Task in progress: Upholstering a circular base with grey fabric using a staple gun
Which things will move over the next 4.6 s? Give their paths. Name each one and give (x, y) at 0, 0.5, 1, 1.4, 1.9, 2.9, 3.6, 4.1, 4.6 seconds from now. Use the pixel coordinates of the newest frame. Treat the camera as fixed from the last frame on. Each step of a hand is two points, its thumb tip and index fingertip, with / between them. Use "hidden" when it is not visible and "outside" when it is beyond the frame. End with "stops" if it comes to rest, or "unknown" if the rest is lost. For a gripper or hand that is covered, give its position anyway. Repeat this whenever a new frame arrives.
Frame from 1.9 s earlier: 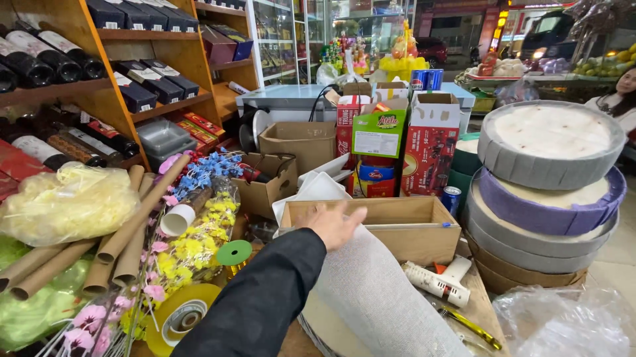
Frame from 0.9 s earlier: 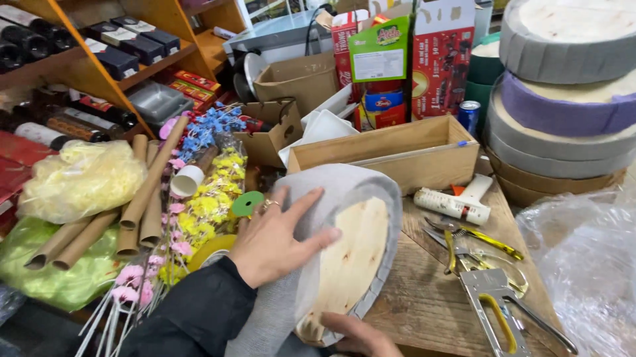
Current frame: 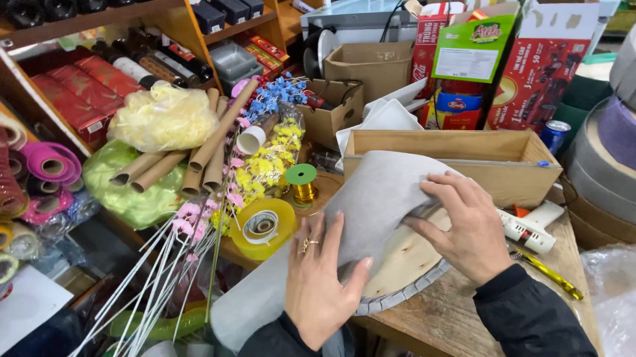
round wooden base with pleated grey rim: (397, 248) (396, 246) (404, 238) (405, 236) (406, 236) (441, 234) (451, 228) (442, 241) (444, 241)
grey fabric strip: (368, 203) (372, 204) (383, 192) (382, 188) (383, 193) (411, 208) (419, 202) stops
metal staple gun: (577, 334) (577, 334) (577, 334) (577, 334) (577, 334) (577, 334) (577, 334) (551, 342) (545, 321)
left hand: (365, 263)/(339, 214) (363, 235)/(342, 197) (394, 243)/(368, 191) (376, 224)/(353, 195) (391, 191)/(359, 154) (426, 219)/(405, 180) (424, 255)/(402, 179) (418, 259)/(400, 182) (417, 263)/(399, 184)
right hand: (406, 221)/(423, 185) (412, 216)/(432, 184) (414, 214)/(440, 181) (411, 210)/(443, 181) (411, 209)/(438, 177) (405, 272)/(417, 259) (416, 267)/(421, 261) (554, 353)/(583, 356) (533, 346)/(575, 355)

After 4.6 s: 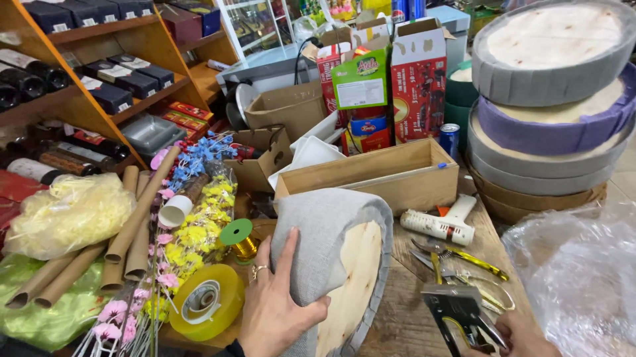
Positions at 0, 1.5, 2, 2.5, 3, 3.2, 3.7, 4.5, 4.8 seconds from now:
round wooden base with pleated grey rim: (346, 273) (338, 245) (340, 248) (337, 249) (338, 265) (341, 260) (332, 252) (339, 257) (343, 256)
grey fabric strip: (313, 243) (309, 232) (314, 229) (308, 233) (308, 241) (314, 234) (305, 227) (310, 227) (312, 225)
metal staple gun: (460, 317) (354, 263) (365, 287) (349, 275) (369, 297) (355, 299) (331, 299) (447, 317) (390, 311)
left hand: (325, 302)/(294, 229) (323, 304)/(291, 232) (322, 301)/(293, 227) (319, 306)/(296, 227) (319, 311)/(295, 218) (323, 314)/(299, 218) (311, 318)/(292, 219) (324, 295)/(289, 236) (317, 296)/(287, 233)
right hand: (464, 343)/(498, 338) (342, 278)/(348, 273) (368, 311)/(363, 285) (339, 285)/(356, 284) (395, 316)/(371, 286) (382, 315)/(360, 286) (337, 297)/(342, 289) (433, 336)/(442, 314) (393, 338)/(387, 306)

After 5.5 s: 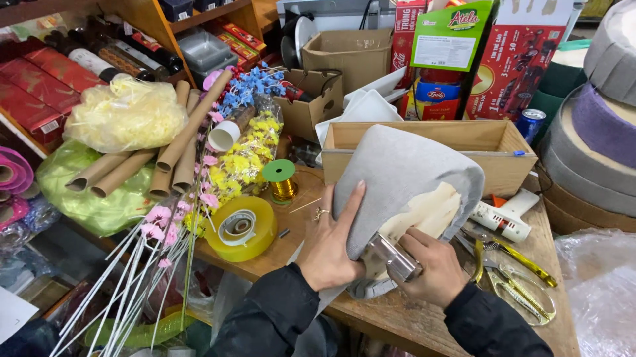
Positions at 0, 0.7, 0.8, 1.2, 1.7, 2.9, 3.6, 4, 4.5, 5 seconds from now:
round wooden base with pleated grey rim: (412, 210) (407, 225) (406, 226) (396, 234) (406, 237) (411, 233) (408, 233) (414, 235) stops
grey fabric strip: (388, 178) (374, 179) (369, 178) (379, 170) (392, 178) (392, 175) (377, 179) (391, 178) (397, 183) (385, 183)
metal staple gun: (395, 258) (430, 275) (406, 289) (393, 244) (408, 241) (401, 242) (408, 238) (398, 254) (399, 257) (397, 266)
left hand: (370, 262)/(359, 184) (350, 264)/(324, 195) (345, 256)/(323, 180) (352, 222)/(345, 158) (356, 243)/(364, 165) (360, 239)/(367, 166) (357, 246)/(357, 167) (358, 249)/(362, 168) (362, 260)/(372, 175) (358, 253)/(362, 172)
right hand: (393, 261)/(395, 250) (421, 301)/(431, 286) (419, 314)/(412, 281) (388, 266)/(392, 246) (393, 255)/(406, 250) (399, 264)/(405, 238) (402, 257)/(408, 234) (408, 281)/(408, 248) (391, 258)/(408, 258) (405, 289)/(408, 262)

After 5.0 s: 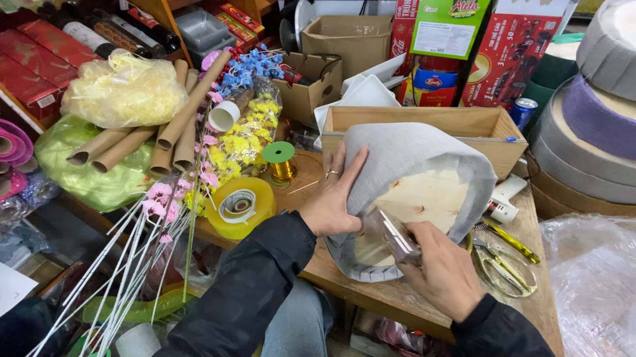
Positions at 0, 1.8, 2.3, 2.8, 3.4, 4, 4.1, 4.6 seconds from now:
round wooden base with pleated grey rim: (412, 205) (388, 204) (419, 190) (415, 194) (333, 192) (356, 229) (358, 228) (366, 224)
grey fabric strip: (386, 159) (380, 188) (436, 151) (435, 152) (300, 194) (323, 250) (336, 258) (341, 254)
metal staple gun: (396, 236) hidden hidden (491, 292) (475, 288) stops
left hand: (358, 225)/(364, 147) (395, 260)/(351, 204) (387, 209)/(383, 127) (389, 189)/(384, 123) (312, 209)/(261, 203) (348, 300)/(320, 261) (352, 295)/(319, 228) (302, 212)/(306, 213)

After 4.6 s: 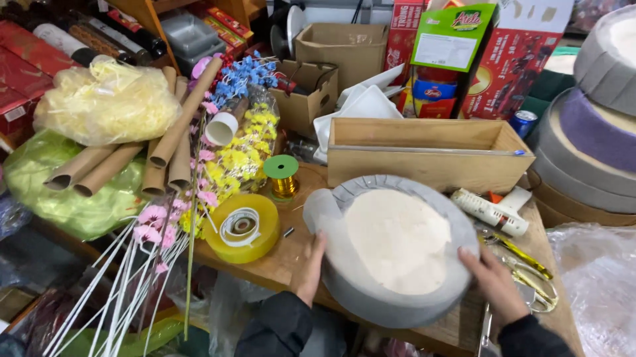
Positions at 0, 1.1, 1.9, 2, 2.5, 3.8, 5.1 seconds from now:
round wooden base with pleated grey rim: (396, 248) (382, 235) (397, 252) (397, 252) (391, 259) (353, 261) (379, 240)
grey fabric strip: (373, 283) (374, 275) (369, 293) (366, 296) (372, 309) (332, 304) (391, 276)
left hand: (320, 234)/(319, 233) (378, 224)/(398, 184) (329, 310)/(365, 261) (341, 316)/(367, 261) (352, 307)/(373, 309) (420, 275)/(398, 230) (430, 269)/(408, 226)
right hand: (461, 250)/(464, 238) (438, 297)/(437, 275) (415, 316)/(424, 313) (420, 313)/(429, 310) (393, 341)/(398, 303) (469, 208)/(473, 153) (563, 252)/(536, 230)

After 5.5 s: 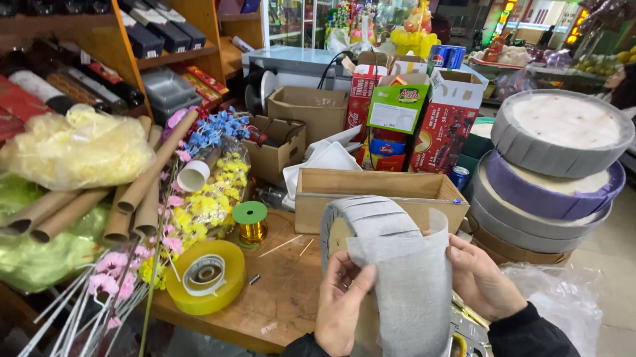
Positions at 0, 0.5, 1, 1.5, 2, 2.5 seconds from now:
grey fabric strip: (409, 288) (413, 286) (421, 286) (425, 290) (421, 303) (413, 308)
left hand: (372, 269)/(364, 260) (356, 252)/(358, 259) (364, 261)/(367, 250) (383, 272)/(373, 248) (368, 273)/(369, 269) (362, 281)/(366, 274)
right hand: (449, 251)/(423, 236) (445, 261)/(428, 238) (466, 250)/(457, 232) (458, 271)/(456, 239) (461, 272)/(461, 263) (451, 273)/(434, 244)

